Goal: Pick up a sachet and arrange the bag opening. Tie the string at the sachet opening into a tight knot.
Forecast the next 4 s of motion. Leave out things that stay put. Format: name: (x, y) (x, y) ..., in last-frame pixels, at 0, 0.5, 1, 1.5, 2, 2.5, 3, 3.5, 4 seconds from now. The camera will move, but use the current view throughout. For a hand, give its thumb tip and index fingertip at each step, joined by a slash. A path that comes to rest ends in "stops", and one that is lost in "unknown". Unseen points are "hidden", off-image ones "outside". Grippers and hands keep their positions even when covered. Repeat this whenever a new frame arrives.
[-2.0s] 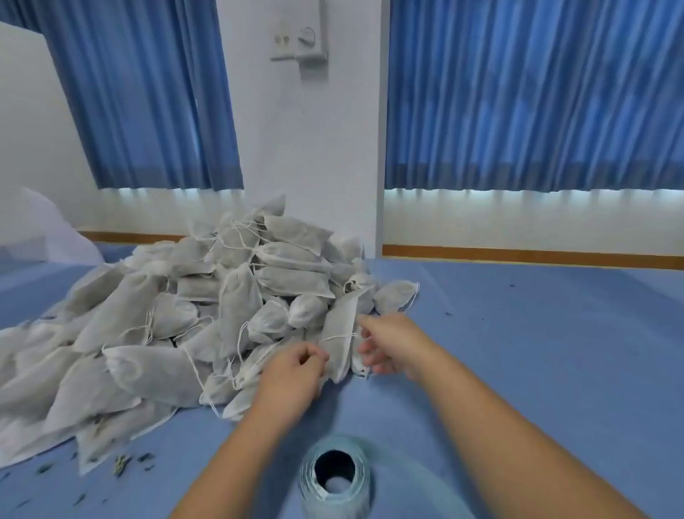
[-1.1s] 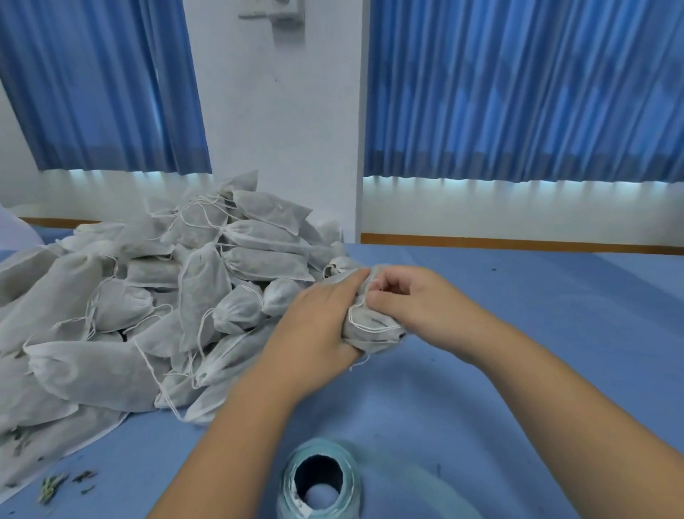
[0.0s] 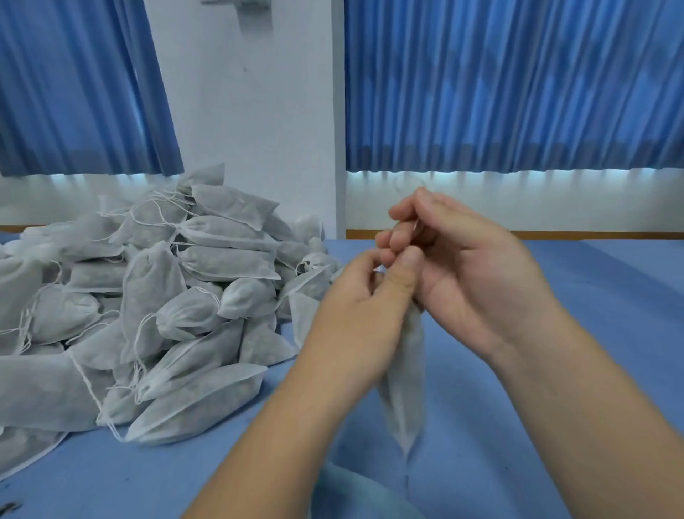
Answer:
white drawstring sachet: (403, 375) (438, 418) (415, 405) (453, 383) (426, 390) (492, 373) (470, 389) (471, 386) (442, 387)
left hand: (418, 248)/(422, 259) (458, 274)/(475, 310) (470, 275)/(472, 304) (477, 242)/(503, 252) (526, 295)/(521, 327) (485, 260)/(488, 294) (496, 253)/(507, 264) (507, 281)/(497, 315) (508, 283)/(510, 297)
right hand: (417, 195)/(394, 216) (509, 241)/(506, 260) (462, 283)/(465, 309) (479, 279)/(484, 303) (522, 256)/(525, 278) (491, 275)/(491, 298) (484, 260)/(483, 270) (505, 296)/(502, 305) (516, 292)/(520, 299)

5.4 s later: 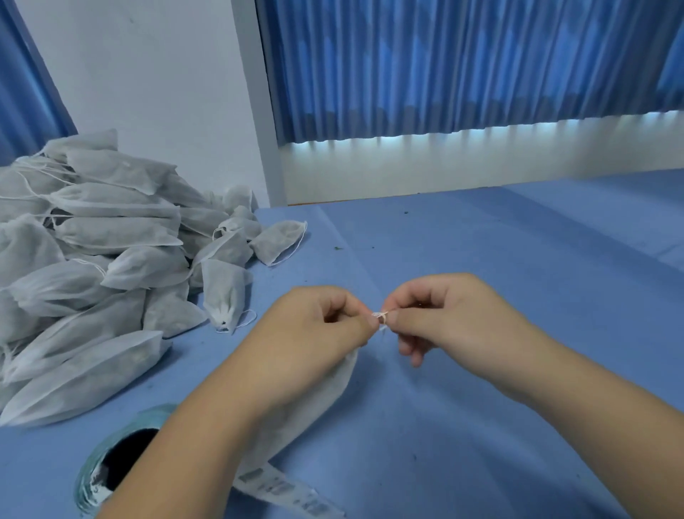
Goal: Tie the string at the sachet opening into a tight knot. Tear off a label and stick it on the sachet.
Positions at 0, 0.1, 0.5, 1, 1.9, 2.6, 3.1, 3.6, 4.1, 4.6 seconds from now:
white drawstring sachet: (305, 410) (310, 412) (324, 406) (315, 428) (312, 440) (359, 415) (359, 344) (364, 332) (336, 327) (69, 371)
label roll with light blue backing strip: (126, 462) (126, 462) (126, 462) (126, 462) (126, 462) (126, 462) (126, 462) (126, 462) (126, 462) (131, 492)
left hand: (379, 313)/(376, 329) (384, 316)/(382, 326) (382, 316)/(399, 321) (388, 315)/(388, 342) (382, 315)/(382, 341) (417, 347)/(417, 360) (360, 301)/(405, 301) (357, 290)/(385, 296) (351, 295)/(360, 303) (82, 333)/(73, 347)
right hand: (383, 316)/(384, 329) (384, 321)/(386, 336) (385, 334)/(394, 339) (389, 318)/(396, 322) (431, 286)/(443, 296) (466, 247)/(477, 254) (432, 260)/(440, 277) (390, 323)/(385, 332) (377, 336)/(347, 316) outside/(117, 463)

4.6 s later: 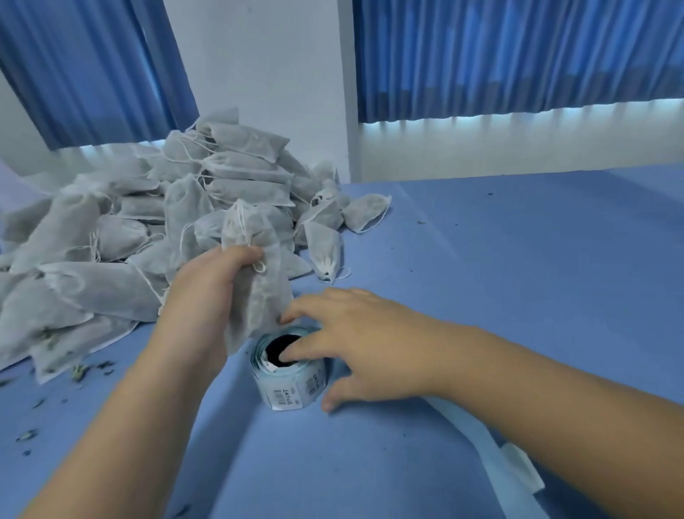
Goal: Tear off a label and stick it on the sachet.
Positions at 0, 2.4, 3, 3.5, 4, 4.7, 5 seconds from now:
white drawstring sachet: (256, 278) (369, 423) (368, 417) (367, 355) (461, 322) (483, 347) (475, 343)
label roll with light blue backing strip: (289, 369) (346, 282) stops
white barcode label: (522, 467) (522, 467) (468, 467) (546, 396) (516, 294) (503, 305) (518, 303)
left hand: (265, 253)/(258, 263) (441, 385)/(419, 406) (455, 367)/(396, 406) (391, 305)/(397, 315) (463, 310)/(481, 281) (488, 319)/(505, 307) (469, 336)/(482, 305)
right hand: (312, 397)/(276, 350) (443, 394)/(438, 356) (465, 461)/(416, 441) (538, 418)/(538, 399) (494, 302)/(513, 292) (503, 310)/(506, 309) (504, 304)/(517, 306)

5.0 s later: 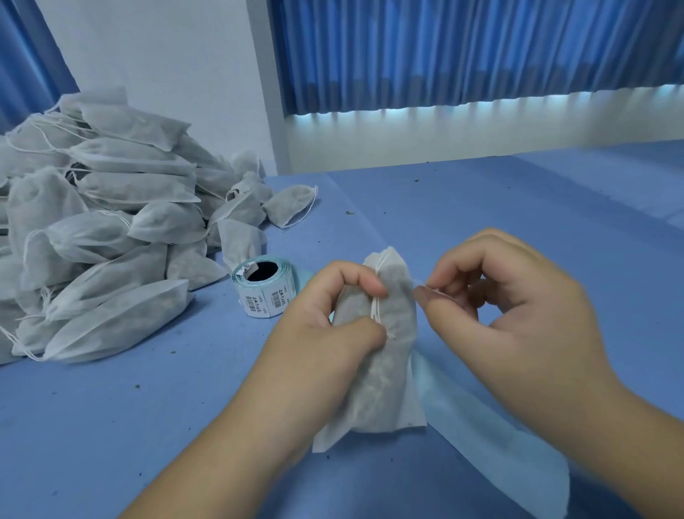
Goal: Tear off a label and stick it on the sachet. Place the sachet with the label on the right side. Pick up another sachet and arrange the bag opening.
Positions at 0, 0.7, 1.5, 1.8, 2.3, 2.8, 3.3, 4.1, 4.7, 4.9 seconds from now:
white drawstring sachet: (379, 353) (388, 375) (396, 343) (453, 345) hidden outside outside stops
white drawstring sachet: (240, 242) (240, 242) (240, 242) (240, 242) (240, 242) (240, 242) (240, 242) (240, 242) (239, 210) (252, 210)
white barcode label: (436, 292) (402, 328) (408, 315) (423, 305) (518, 208) hidden hidden hidden hidden hidden
left hand: (387, 337)/(398, 299) (393, 348)/(425, 297) (398, 299)/(390, 288) (430, 312)/(422, 302) (491, 216)/(500, 230) (495, 254)/(505, 249) (420, 230)/(443, 226) (188, 255)/(200, 250) (192, 254)/(197, 234) (234, 229)/(207, 175)
right hand: (422, 295)/(432, 297) (415, 324)/(401, 332) (389, 320)/(383, 300) (417, 271)/(403, 304) (526, 238)/(501, 249) outside (547, 222)/(550, 223) (215, 223)/(255, 238) (258, 185)/(253, 180) (264, 184)/(248, 181)

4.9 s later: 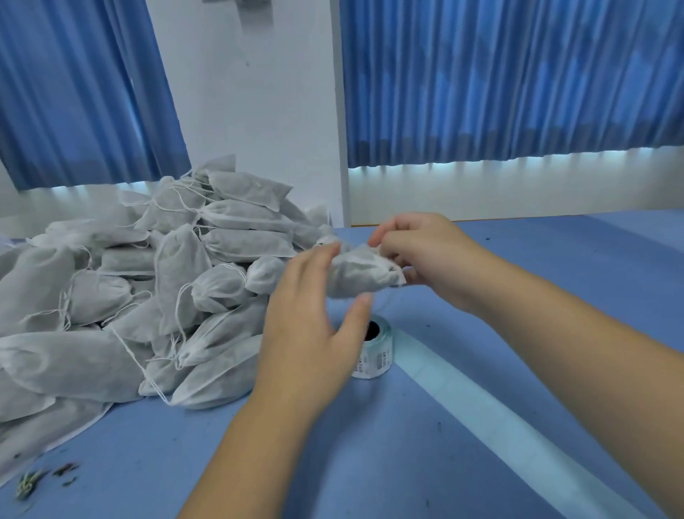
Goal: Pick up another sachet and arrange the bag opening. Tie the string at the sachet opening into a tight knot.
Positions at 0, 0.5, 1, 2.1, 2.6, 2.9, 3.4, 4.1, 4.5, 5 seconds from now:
white drawstring sachet: (361, 272) (464, 322) hidden (485, 468) (479, 454) (485, 481) (519, 474) (510, 482) (471, 472) (464, 471)
left hand: (367, 296)/(341, 243) (543, 387)/(494, 264) (503, 358)/(534, 353) (544, 326)/(559, 343) (497, 296)/(531, 310) (563, 341)/(576, 372) (528, 327)/(525, 351) (537, 342)/(530, 378) (541, 342)/(548, 368) (560, 341)/(542, 360)
right hand: (382, 251)/(371, 248) (480, 280)/(452, 313) (530, 330)/(548, 350) (530, 308)/(543, 329) (531, 327)/(523, 340) (551, 308)/(562, 318) (556, 292)/(557, 275) (544, 359)/(541, 367) (554, 360)/(552, 369) (545, 343)/(553, 352)

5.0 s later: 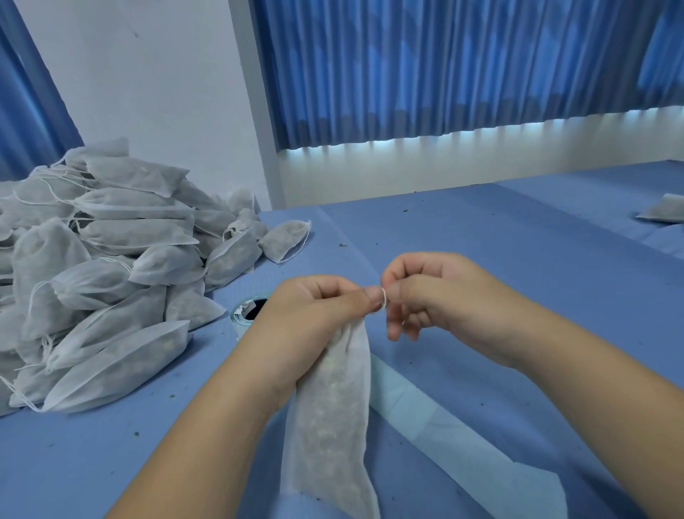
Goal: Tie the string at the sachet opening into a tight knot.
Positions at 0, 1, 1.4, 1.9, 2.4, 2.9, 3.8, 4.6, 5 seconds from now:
white drawstring sachet: (331, 423) (324, 421) (331, 414) (351, 423) (349, 411) (321, 405) (310, 407) (349, 327) (344, 313)
left hand: (389, 294)/(380, 313) (377, 293)/(373, 308) (367, 278)/(371, 308) (375, 285)/(370, 310) (367, 274)/(367, 301) (364, 274)/(366, 291) (364, 300)/(360, 315) (349, 265)/(360, 289) (361, 290)/(383, 286)
right hand: (384, 298)/(386, 305) (376, 311)/(373, 321) (370, 306)/(372, 322) (369, 298)/(378, 310) (364, 287)/(363, 305) (392, 275)/(393, 291) (427, 264)/(429, 271) (360, 316)/(354, 327) (373, 316)/(344, 311)

